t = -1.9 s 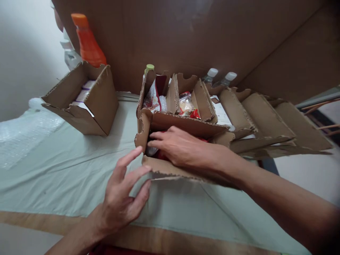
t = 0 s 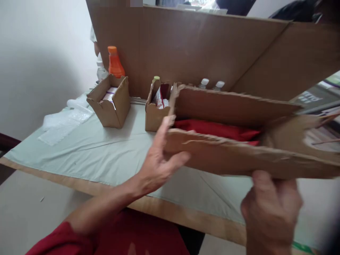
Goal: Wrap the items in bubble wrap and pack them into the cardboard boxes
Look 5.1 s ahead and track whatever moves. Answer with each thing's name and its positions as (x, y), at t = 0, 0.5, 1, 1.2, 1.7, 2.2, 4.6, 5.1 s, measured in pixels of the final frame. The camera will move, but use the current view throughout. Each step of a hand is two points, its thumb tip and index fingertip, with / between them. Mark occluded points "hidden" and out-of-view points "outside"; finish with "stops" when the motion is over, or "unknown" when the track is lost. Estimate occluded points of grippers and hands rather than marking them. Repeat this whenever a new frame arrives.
rolled piece of bubble wrap: (125, 145) (113, 145) (113, 148) (117, 143) (122, 141) hidden hidden hidden
cardboard box with red snack packets: (236, 135) (132, 132) (115, 130) (116, 127) (118, 122) (135, 101) stops
left hand: (188, 142)/(173, 114) (118, 156)/(102, 141) (122, 169)/(101, 153) (129, 168)/(107, 151) (127, 165)/(110, 148) (143, 133)/(135, 122) (87, 117)/(85, 114) (76, 107)/(77, 110)
right hand: (241, 157)/(242, 141) (157, 134)/(162, 120) (137, 120)/(145, 107) (136, 122)/(139, 108) (138, 128)/(138, 118) (147, 132)/(145, 128) unknown

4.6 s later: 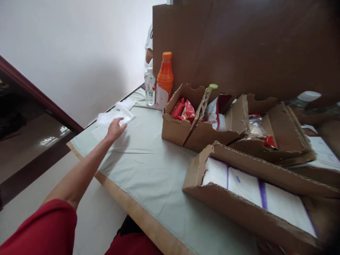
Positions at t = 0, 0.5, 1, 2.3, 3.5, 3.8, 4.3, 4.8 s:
long bubble wrap sheet: (109, 126) (113, 126) (149, 196) (212, 248) (194, 228) (202, 236) (192, 228) (212, 245)
left hand: (129, 124)/(127, 120) (122, 113)/(123, 115) (166, 217)/(158, 217) (176, 213)/(183, 208) (172, 220)/(180, 201) (157, 201)/(163, 183) outside outside

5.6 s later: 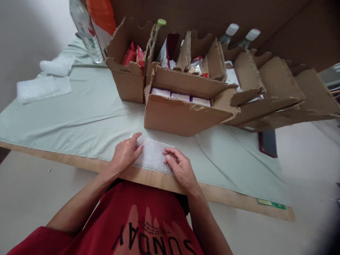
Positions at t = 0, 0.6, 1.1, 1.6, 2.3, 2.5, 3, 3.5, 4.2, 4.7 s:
long bubble wrap sheet: (153, 154) (152, 155) (148, 153) (151, 152) (153, 154) (152, 155) (160, 159) (160, 162) (166, 154) (187, 137)
left hand: (139, 145)/(140, 134) (148, 155)/(156, 150) (155, 164)/(161, 152) (150, 157)/(156, 144) (143, 145)/(148, 134) (146, 144)/(153, 130) (147, 148)/(149, 144) (146, 151)/(151, 145) (150, 150)/(142, 134) (145, 144)/(158, 139)
right hand: (167, 155)/(164, 150) (166, 155)/(162, 147) (166, 157)/(163, 148) (148, 159)/(151, 141) (167, 153)/(169, 150) (170, 154)/(170, 152) (179, 157)/(181, 147) (179, 150)/(177, 143) (186, 156)/(190, 141) (211, 160)/(209, 151)

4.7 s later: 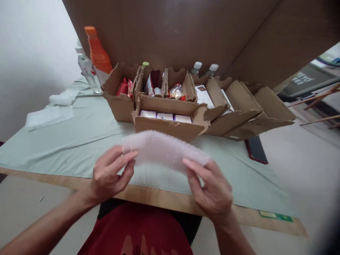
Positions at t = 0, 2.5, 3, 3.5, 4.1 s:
cardboard box with white and purple tissue packs: (167, 118) (189, 114) (177, 123) (56, 132) (96, 101)
long bubble wrap sheet: (165, 149) (179, 106) (165, 116) (52, 123) (93, 94)
left hand: (132, 158)/(141, 153) (157, 131)/(141, 100) (141, 137)/(118, 106) (59, 149)/(19, 148) (108, 126)/(83, 113)
right hand: (188, 168)/(181, 159) (202, 135)/(221, 110) (183, 137)/(200, 117) (78, 115)/(86, 99) (113, 142)/(107, 137)

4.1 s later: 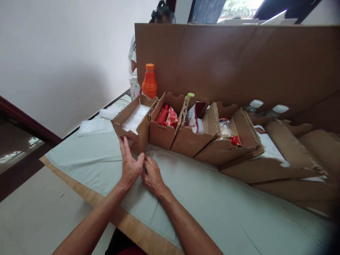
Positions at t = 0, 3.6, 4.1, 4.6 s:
cardboard box with white and purple tissue packs: (135, 123) (139, 118) stops
long bubble wrap sheet: (137, 118) hidden hidden (144, 110)
long bubble wrap sheet: (95, 127) (95, 127) (95, 127) (71, 127)

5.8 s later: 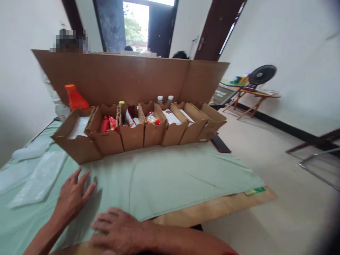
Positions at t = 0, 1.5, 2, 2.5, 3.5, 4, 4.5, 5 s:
small curled bubble wrap piece: hidden hidden hidden (213, 122) (156, 182) (156, 182) (156, 184) (165, 179)
left hand: (92, 182)/(89, 173) (155, 178)/(159, 164) (156, 176)/(156, 165) (155, 175)/(155, 165) (149, 176)/(141, 164) (149, 180)/(143, 168) (144, 176)/(139, 168) (167, 184)/(165, 166)

